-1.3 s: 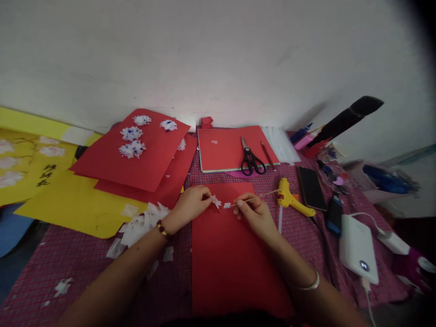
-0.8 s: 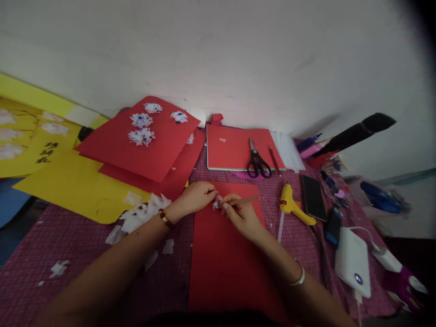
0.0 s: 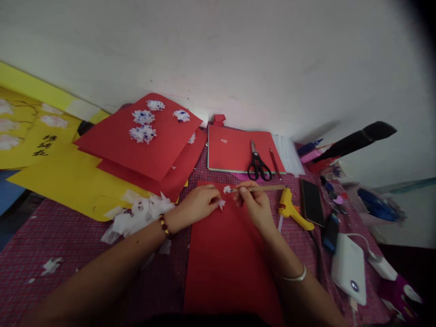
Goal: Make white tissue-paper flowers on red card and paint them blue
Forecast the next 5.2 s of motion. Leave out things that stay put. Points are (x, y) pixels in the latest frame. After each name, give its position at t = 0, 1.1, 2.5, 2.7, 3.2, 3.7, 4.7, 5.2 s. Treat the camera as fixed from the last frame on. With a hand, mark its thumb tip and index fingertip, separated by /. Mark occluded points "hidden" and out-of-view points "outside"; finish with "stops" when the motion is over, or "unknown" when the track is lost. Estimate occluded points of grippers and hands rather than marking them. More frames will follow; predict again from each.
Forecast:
thin wooden stick tool: (259, 188) (241, 198) (252, 193) (251, 194) (257, 231) (247, 230) (246, 232) (246, 228)
small white tissue piece: (227, 190) (221, 204) hidden hidden hidden hidden hidden hidden
small white tissue piece: (165, 247) (165, 247) (165, 247) (168, 246) (195, 224) (203, 226) (205, 242) (209, 240)
left hand: (217, 201)/(220, 205) (214, 193)/(215, 195) (160, 248)/(165, 247) (162, 253)/(170, 245) (196, 223)/(194, 233) (198, 225)/(202, 231) (204, 237)/(201, 249) (205, 244)/(212, 243)
right hand: (240, 188)/(236, 190) (226, 198)/(223, 204) (238, 193)/(235, 197) (237, 193)/(235, 197) (236, 230)/(228, 231) (229, 231)/(220, 231) (230, 236)/(222, 235) (231, 228)/(220, 232)

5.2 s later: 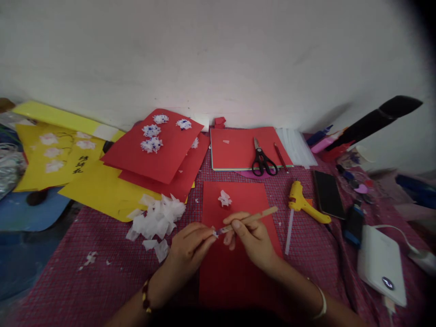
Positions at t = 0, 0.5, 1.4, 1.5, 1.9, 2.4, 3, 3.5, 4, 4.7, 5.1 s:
thin wooden stick tool: (247, 221) (243, 219) (243, 226) (244, 226) (258, 198) (250, 198) (248, 200) (246, 205) (237, 214) (247, 218) (246, 218)
small white tissue piece: (214, 233) (214, 237) (227, 217) (228, 215) (233, 209) (227, 204) hidden hidden hidden hidden hidden
small white tissue piece: (161, 251) (161, 251) (161, 251) (161, 251) (161, 251) (161, 251) (161, 251) (161, 251) (157, 251) (211, 220) (208, 228)
left hand: (211, 237)/(218, 237) (214, 240)/(217, 247) (222, 254)/(216, 280) (224, 253)/(225, 269) (222, 256)/(220, 263) (222, 257)/(220, 263) (221, 257)/(220, 263) (198, 278)/(203, 280) (161, 253)/(164, 255) (213, 223)/(208, 224) (208, 220)/(207, 228)
right hand: (232, 221)/(224, 225) (228, 224)/(224, 225) (228, 246)/(224, 253) (224, 247)/(224, 255) (237, 204)/(235, 208) (235, 199)/(233, 201) (236, 200)/(232, 202) (234, 208)/(232, 212) (224, 219)/(222, 223) (235, 219)/(228, 218) (234, 218)/(228, 220)

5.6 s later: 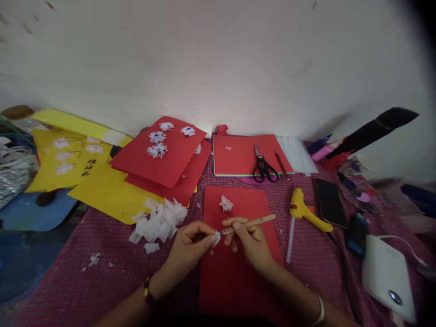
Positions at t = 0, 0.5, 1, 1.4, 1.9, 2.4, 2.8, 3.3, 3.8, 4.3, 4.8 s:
thin wooden stick tool: (249, 224) (240, 222) (237, 223) (240, 225) (238, 224) (240, 230) (254, 210) (259, 209) (253, 210) stops
small white tissue piece: (216, 238) (210, 235) (210, 236) (213, 238) (212, 237) (215, 239) (226, 217) (231, 211) (228, 210) hidden hidden
left hand: (218, 238)/(214, 240) (211, 233)/(208, 227) (210, 239)/(213, 242) (215, 242)/(219, 239) (215, 241)/(219, 239) (216, 238)/(219, 240) (216, 243)/(220, 232) (217, 248)/(223, 246) (218, 248)/(223, 249) (218, 251)/(223, 253) (219, 256)/(225, 258)
right hand: (232, 221)/(222, 226) (239, 220)/(233, 226) (233, 224)/(227, 226) (231, 230)/(226, 231) (227, 229)/(222, 232) (225, 236)/(219, 239) (241, 208)/(235, 215) (243, 205)/(239, 213) (239, 206)/(234, 213) (238, 207)/(233, 213) (236, 209)/(233, 216)

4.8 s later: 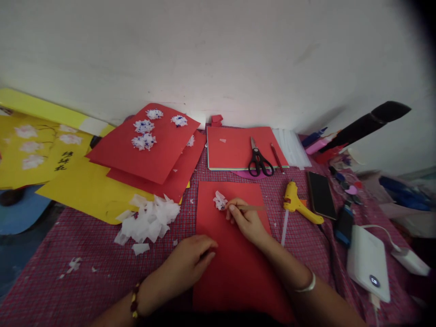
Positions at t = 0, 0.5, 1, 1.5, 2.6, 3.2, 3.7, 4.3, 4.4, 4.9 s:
thin wooden stick tool: (247, 208) (247, 208) (247, 209) (247, 209) (246, 210) (246, 211) (246, 207) (250, 199) (250, 199) (245, 203)
right hand: (231, 205)/(228, 212) (230, 206)/(227, 212) (229, 206)/(227, 212) (229, 207)/(227, 212) (227, 208)/(225, 213) (227, 209)/(224, 213) (229, 206)/(226, 210) (240, 194)/(233, 201) (240, 195)/(232, 202) (231, 202)/(227, 208)

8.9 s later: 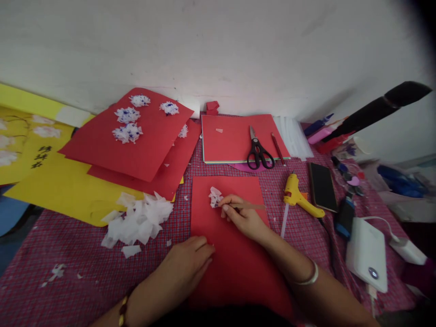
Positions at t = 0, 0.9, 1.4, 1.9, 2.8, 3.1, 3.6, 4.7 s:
thin wooden stick tool: (243, 206) (241, 205) (242, 206) (242, 206) (242, 206) (242, 206) (242, 207) (253, 196)
right hand: (225, 205)/(220, 208) (224, 205)/(220, 209) (224, 205)/(219, 210) (224, 206)/(220, 212) (224, 206)/(219, 210) (224, 206)/(219, 209) (224, 206)/(219, 209) (243, 193)/(236, 200)

